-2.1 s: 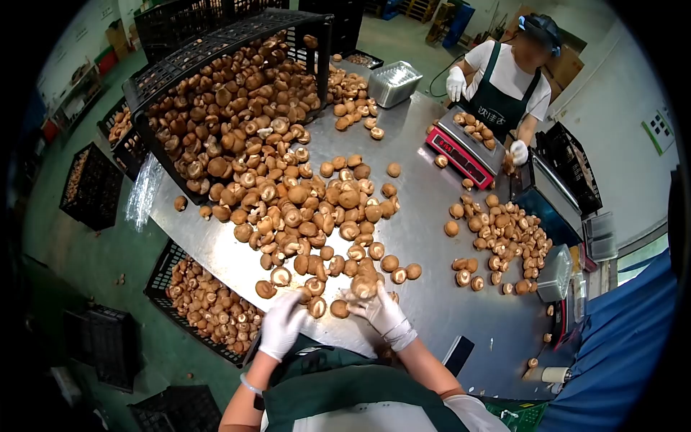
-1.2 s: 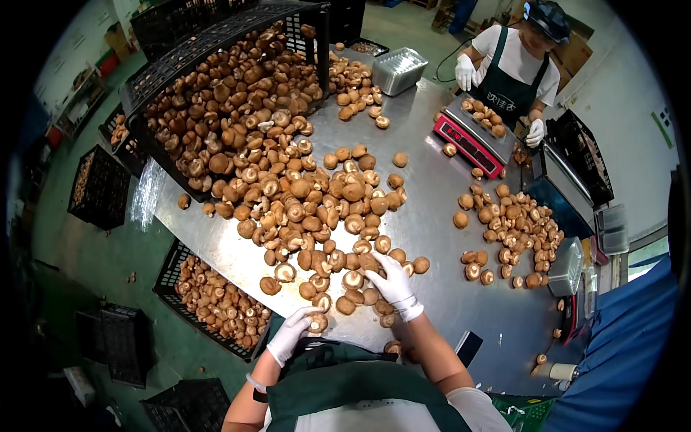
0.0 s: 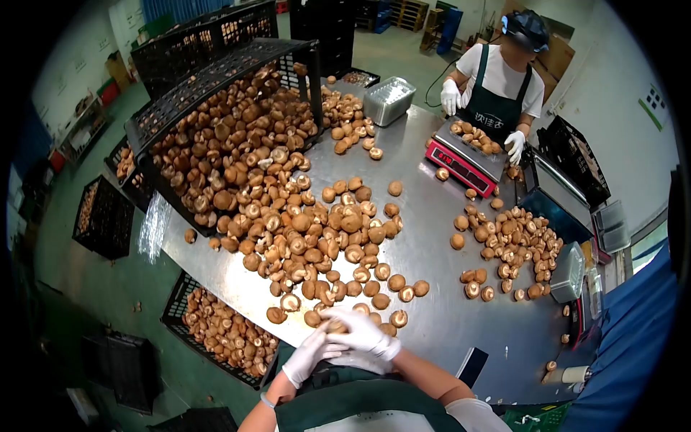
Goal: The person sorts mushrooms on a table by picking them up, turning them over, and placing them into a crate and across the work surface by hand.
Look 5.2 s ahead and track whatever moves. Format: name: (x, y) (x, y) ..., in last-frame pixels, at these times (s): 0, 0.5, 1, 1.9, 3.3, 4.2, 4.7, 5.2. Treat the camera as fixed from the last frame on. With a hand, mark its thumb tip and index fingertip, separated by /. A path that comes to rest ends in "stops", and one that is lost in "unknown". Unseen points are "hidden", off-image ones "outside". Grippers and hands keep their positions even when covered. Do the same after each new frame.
brown shiitake mushroom with pale stem: (336, 327) (459, 238) hidden hidden hidden hidden hidden hidden
left hand: (321, 333)/(332, 324) (301, 272)/(292, 253) (323, 232)/(317, 211) (349, 292)/(348, 280) (353, 289)/(351, 290) (333, 283)/(330, 281) (346, 288)/(345, 278) (341, 294)/(348, 287)
right hand: (331, 334)/(326, 311) (461, 241)/(450, 240) (337, 239)/(338, 217) (358, 292)/(360, 276) (357, 289)/(360, 273) (358, 289)/(365, 270) (357, 285)/(361, 269) (409, 268)/(373, 264)

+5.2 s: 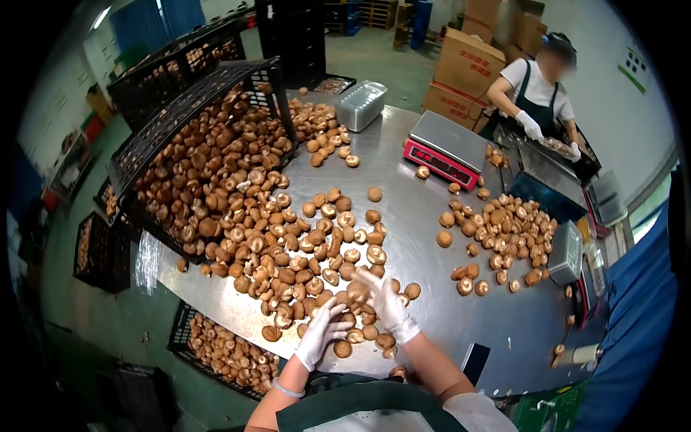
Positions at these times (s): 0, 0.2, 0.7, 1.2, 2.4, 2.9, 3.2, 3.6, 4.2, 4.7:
large brown shiitake mushroom: (357, 291) (334, 314) (317, 306) (285, 309) hidden hidden hidden hidden hidden hidden
round brown shiitake mushroom: hidden hidden (378, 239) (340, 289) (303, 320) (293, 321) (315, 321) (412, 277) hidden hidden
brown shiitake mushroom with pale stem: hidden hidden hidden hidden (316, 239) (325, 256) (331, 329) (405, 258) hidden hidden
round brown shiitake mushroom: hidden hidden hidden hidden hidden hidden hidden hidden (354, 253) (367, 259)
left hand: (327, 309)/(335, 300) (320, 311)/(332, 298) (325, 320)/(298, 289) (286, 320)/(276, 301) (291, 308)/(313, 300) (280, 314)/(297, 296) (315, 320)/(306, 296) (311, 330)/(302, 308) (332, 277)/(327, 267) (344, 281)/(334, 270)
right hand: (389, 276)/(355, 275) (365, 283)/(358, 275) (371, 242)/(379, 235) (347, 283)/(337, 266) (320, 249)/(318, 233) (334, 255)/(323, 245) (324, 314)/(315, 300) (422, 254)/(407, 255) (348, 275)/(346, 257) (367, 256)/(360, 253)

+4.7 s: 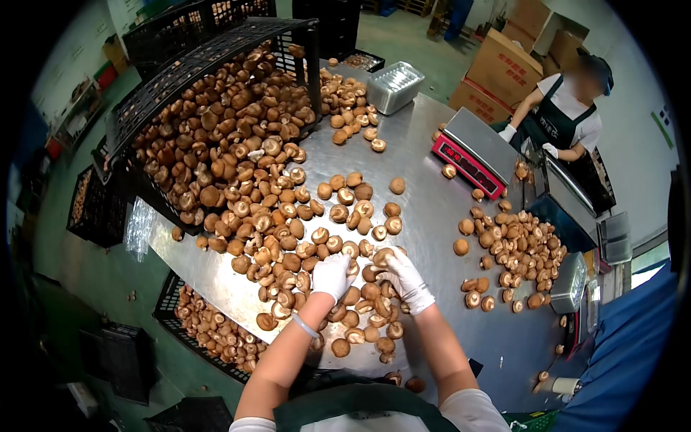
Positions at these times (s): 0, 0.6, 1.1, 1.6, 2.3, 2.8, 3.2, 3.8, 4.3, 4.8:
shiitake mushroom with open cap: (350, 267) (307, 311) (262, 325) (283, 332) hidden hidden hidden hidden hidden hidden
round brown shiitake mushroom: (383, 258) (350, 283) (336, 293) (326, 290) hidden hidden hidden hidden hidden hidden
brown shiitake mushroom with pale stem: hidden hidden hidden (354, 291) (352, 303) (330, 319) (343, 340) hidden hidden hidden
large brown shiitake mushroom: hidden hidden hidden hidden hidden hidden hidden (402, 291) (389, 311) (424, 308)
small brown shiitake mushroom: hidden hidden hidden hidden hidden hidden hidden (309, 313) (320, 312) (241, 313)
left hand: (353, 277)/(344, 262) (295, 299)/(314, 291) (253, 327)/(251, 309) (266, 327)/(286, 319) (223, 325)/(233, 311) (326, 329)/(323, 306) (326, 333)/(323, 311) (321, 323)/(314, 304) (323, 316)/(321, 298) (234, 318)/(247, 306)
right hand: (385, 256)/(377, 251) (346, 293)/(343, 275) (347, 286)/(335, 288) (354, 288)/(350, 282) (348, 283)/(335, 279) (336, 321)/(325, 304) (341, 320)/(329, 306) (411, 294)/(411, 278) (396, 313)/(389, 296) (449, 295)/(426, 295)

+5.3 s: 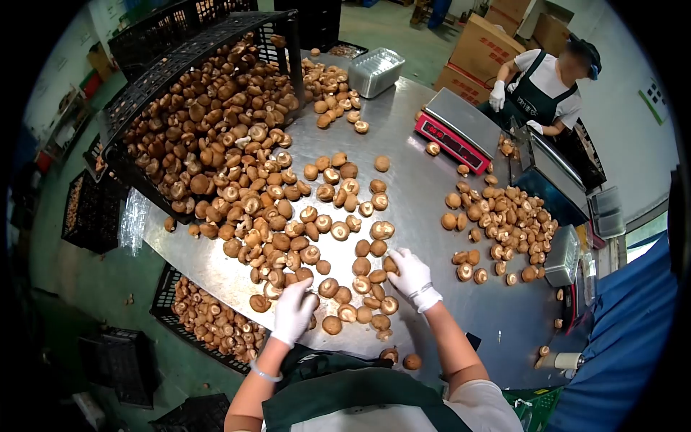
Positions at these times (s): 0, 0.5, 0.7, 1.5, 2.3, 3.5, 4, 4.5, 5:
dark brown shiitake mushroom: (304, 278) (331, 283) (339, 290) (342, 294) (324, 285) (346, 277) (446, 244) hidden hidden
brown shiitake mushroom with pale stem: hidden hidden hidden (378, 275) (366, 283) (351, 266) (449, 229) hidden hidden
left hand: (311, 298)/(308, 282) (322, 289)/(328, 276) (327, 293)/(336, 283) (337, 301)/(334, 285) (315, 283)/(322, 273) (340, 288)/(338, 267) (311, 308)/(308, 293) (268, 287)/(252, 272) (329, 309)/(317, 282)
right hand: (391, 273)/(392, 255) (369, 285)/(374, 255) (336, 306)/(337, 271) (380, 269)/(382, 259) (371, 283)/(363, 276) (350, 280)/(342, 267) (459, 239)/(452, 234) (307, 241)/(300, 228) (319, 267)/(306, 246)

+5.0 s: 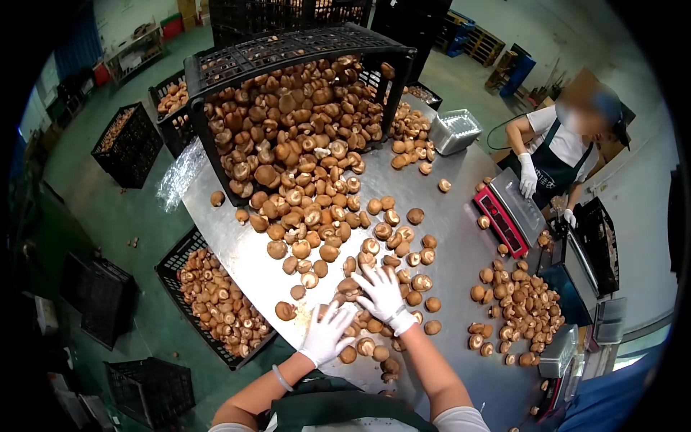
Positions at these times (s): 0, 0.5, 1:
left hand: (353, 339)/(352, 312) (325, 337)/(327, 318) (326, 305)/(325, 288)
right hand: (358, 299)/(354, 275) (389, 319)/(392, 300) (373, 340)/(372, 326)

